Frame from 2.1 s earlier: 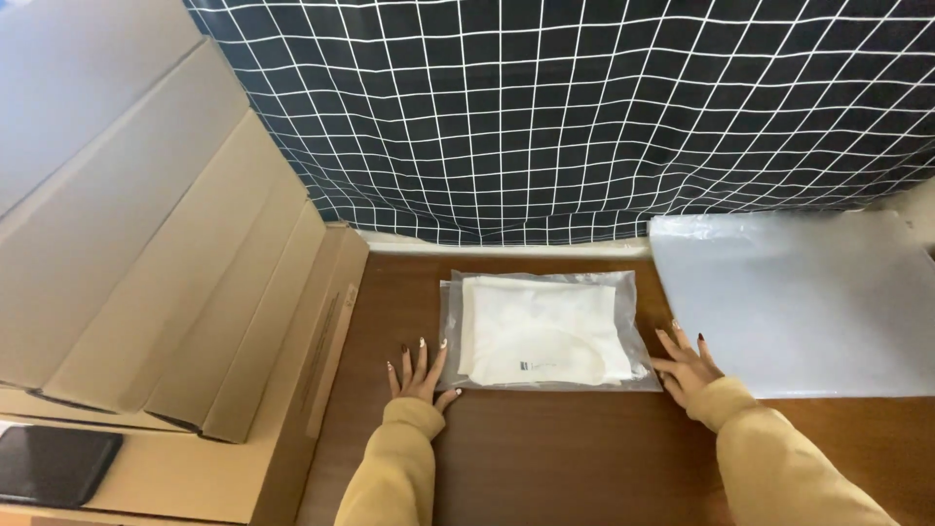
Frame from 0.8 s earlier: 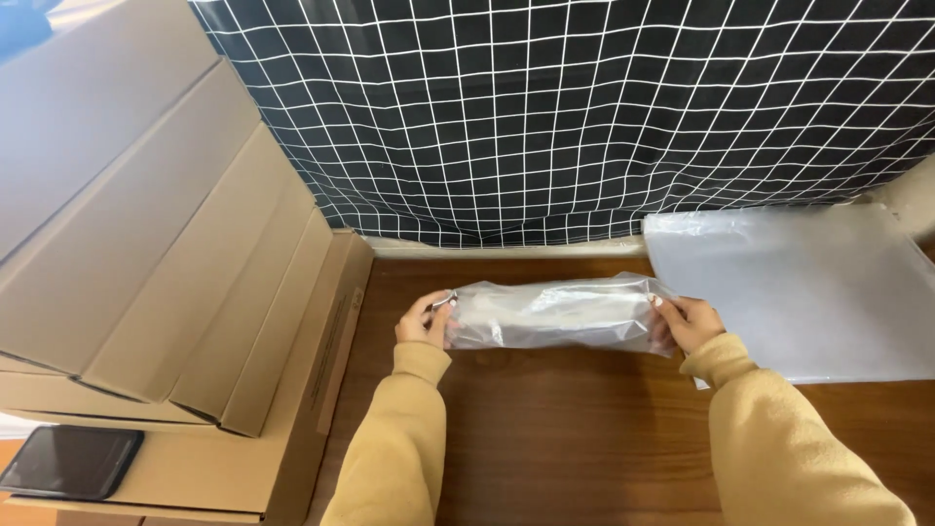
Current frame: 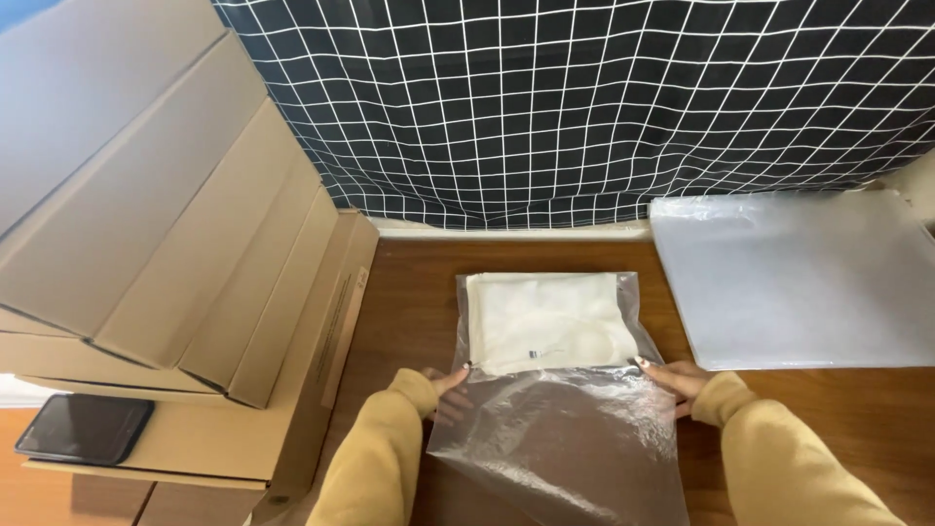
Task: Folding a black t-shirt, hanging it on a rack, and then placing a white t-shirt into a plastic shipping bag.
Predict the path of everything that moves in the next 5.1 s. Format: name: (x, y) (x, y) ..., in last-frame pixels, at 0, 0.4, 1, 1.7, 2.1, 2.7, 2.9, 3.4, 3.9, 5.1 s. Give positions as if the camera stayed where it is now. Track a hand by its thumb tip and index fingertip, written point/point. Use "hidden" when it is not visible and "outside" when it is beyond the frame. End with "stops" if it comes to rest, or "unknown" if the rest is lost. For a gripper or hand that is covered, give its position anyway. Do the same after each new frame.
clear plastic zip bag: (555, 392) (557, 369) (561, 346) (560, 362) (562, 366) (559, 364) (553, 370) (543, 363) (546, 363) (574, 387)
folded white t-shirt: (549, 321) (545, 304) (546, 275) (549, 296) stops
left hand: (471, 366)/(464, 392) (486, 356)/(483, 356) (482, 338)/(477, 336) (469, 448)/(470, 444) (465, 474)/(461, 461) (415, 439)/(433, 443) (517, 453)/(533, 458) (653, 467)/(647, 494) (616, 445)/(619, 465) (464, 483)/(477, 504)
right hand: (642, 363)/(654, 372) (623, 341)/(626, 348) (626, 316)/(627, 328) (669, 435)/(659, 439) (685, 484)/(686, 488) (694, 466)/(678, 459) (675, 456)/(663, 461) (657, 442)/(653, 459) (671, 465)/(665, 475) (695, 494)/(671, 491)

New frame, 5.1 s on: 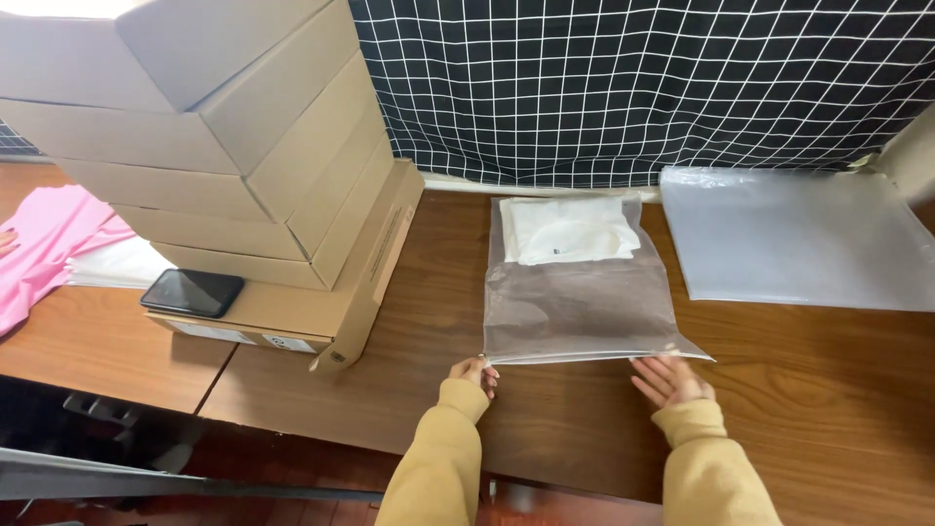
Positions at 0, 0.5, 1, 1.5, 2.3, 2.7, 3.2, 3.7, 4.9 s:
clear plastic zip bag: (580, 278) (581, 282) (582, 282) (589, 283) (602, 291) (600, 286) (600, 286) (608, 293) (650, 385)
folded white t-shirt: (568, 231) (568, 231) (568, 231) (568, 231) (568, 231) (568, 231) (568, 231) (567, 234) (599, 349)
left hand: (484, 361)/(494, 376) (480, 353)/(466, 339) (549, 370)/(548, 359) (563, 378)/(577, 356) (621, 365)/(623, 356) (565, 310)/(567, 308) (521, 297)/(517, 305) (526, 309)/(525, 311) (526, 307)/(517, 295)
right hand: (669, 353)/(652, 359) (647, 351)/(647, 359) (645, 345)/(656, 366) (639, 354)/(639, 369) (638, 340)/(622, 330) (606, 306)/(597, 288) (590, 261)/(585, 265) (586, 225)/(583, 261) (624, 344)/(631, 347)

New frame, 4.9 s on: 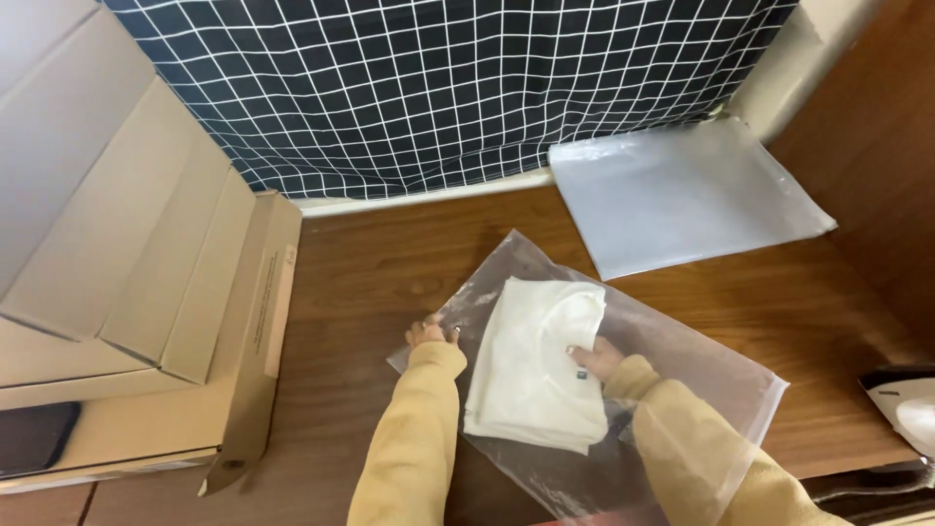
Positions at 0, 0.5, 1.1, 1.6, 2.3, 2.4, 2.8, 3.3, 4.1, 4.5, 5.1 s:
clear plastic zip bag: (592, 383) (594, 377) (476, 319) (464, 322) (470, 332) (466, 333) (462, 330) (478, 312) (493, 314) stops
folded white t-shirt: (536, 362) (538, 351) (550, 321) (651, 342) (742, 346) (738, 344) (754, 347) stops
left hand: (452, 331)/(440, 320) (449, 322)/(441, 319) (341, 302)/(332, 302) (357, 308)/(323, 302) (357, 346)/(314, 322) (374, 350)/(327, 321) (507, 415)/(493, 395) (492, 399)/(476, 364) (507, 424)/(510, 433) (513, 421)/(526, 438) (516, 423)/(520, 435)
right hand: (559, 349)/(566, 347) (560, 343)/(561, 336) (566, 303)/(569, 297) (674, 326)/(671, 317) (770, 302)/(805, 283) (745, 294)/(753, 276) (595, 363)/(600, 363) (552, 388)/(556, 388) (543, 387)/(545, 394) (529, 416)/(534, 435) (522, 419)/(520, 432)

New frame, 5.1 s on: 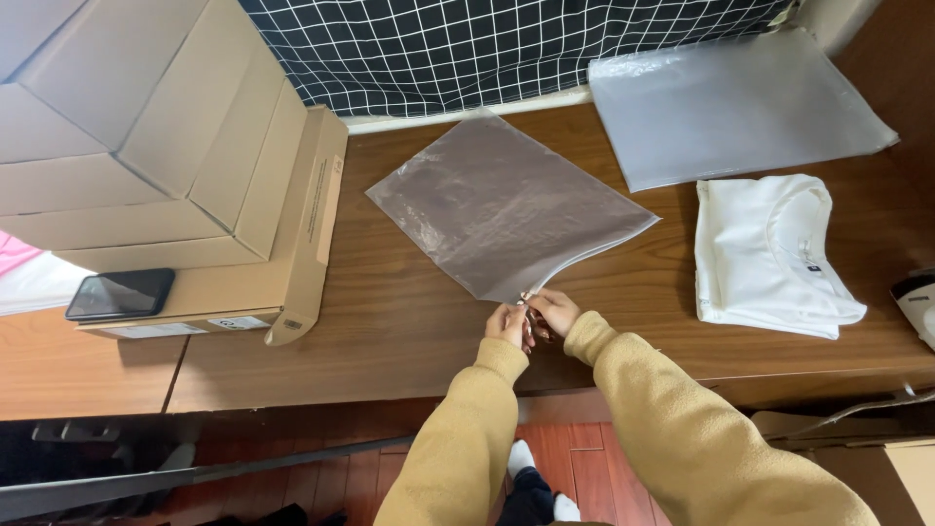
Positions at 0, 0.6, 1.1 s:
clear plastic zip bag: (507, 206) (506, 208) (489, 213)
left hand: (523, 306)/(527, 316) (514, 310)/(518, 321) (434, 320)/(437, 324)
right hand: (528, 299)/(525, 310) (519, 296)/(523, 313) (561, 267)/(566, 276)

